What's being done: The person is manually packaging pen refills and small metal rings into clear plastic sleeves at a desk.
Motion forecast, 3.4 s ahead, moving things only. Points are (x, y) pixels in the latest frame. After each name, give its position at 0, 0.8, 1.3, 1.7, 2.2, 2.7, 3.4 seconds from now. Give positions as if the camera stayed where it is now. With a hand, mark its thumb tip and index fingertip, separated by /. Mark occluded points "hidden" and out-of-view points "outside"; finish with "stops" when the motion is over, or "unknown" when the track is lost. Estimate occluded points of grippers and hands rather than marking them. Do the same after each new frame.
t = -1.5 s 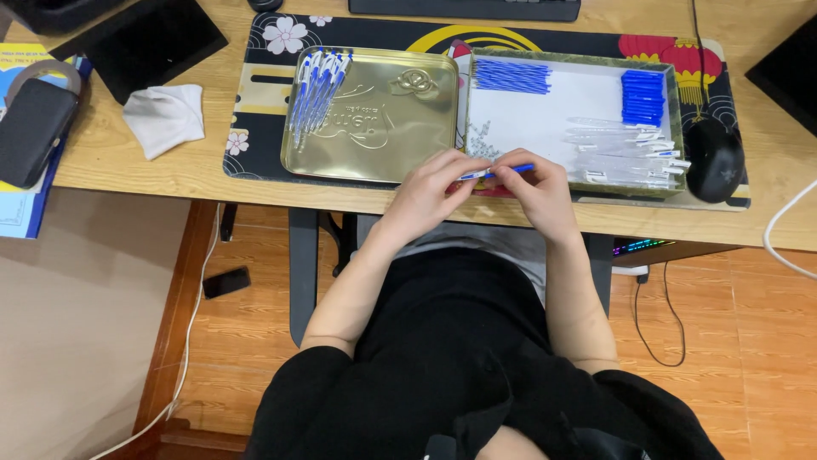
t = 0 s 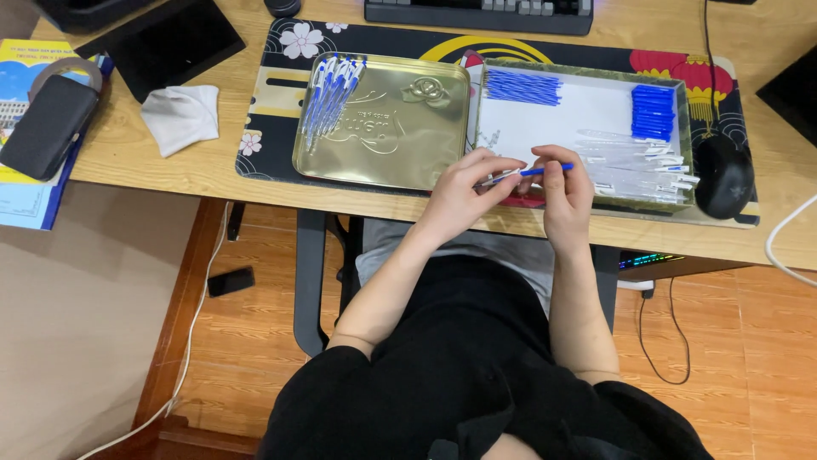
blue and clear ballpoint pen: (525, 172) (512, 173) (510, 174) (507, 173) (515, 168) (511, 167) (507, 163)
left hand: (517, 177)/(521, 165) (515, 179)/(517, 167) (515, 180)/(517, 167) (514, 179)/(516, 167) (503, 184)/(518, 150) (493, 172)/(508, 160) (490, 170)/(497, 156)
right hand: (555, 162)/(537, 154) (529, 165)/(545, 159) (531, 163)/(540, 158) (541, 161)/(547, 151) (542, 158)/(546, 162) (533, 161)/(539, 165) (533, 172)/(520, 162)

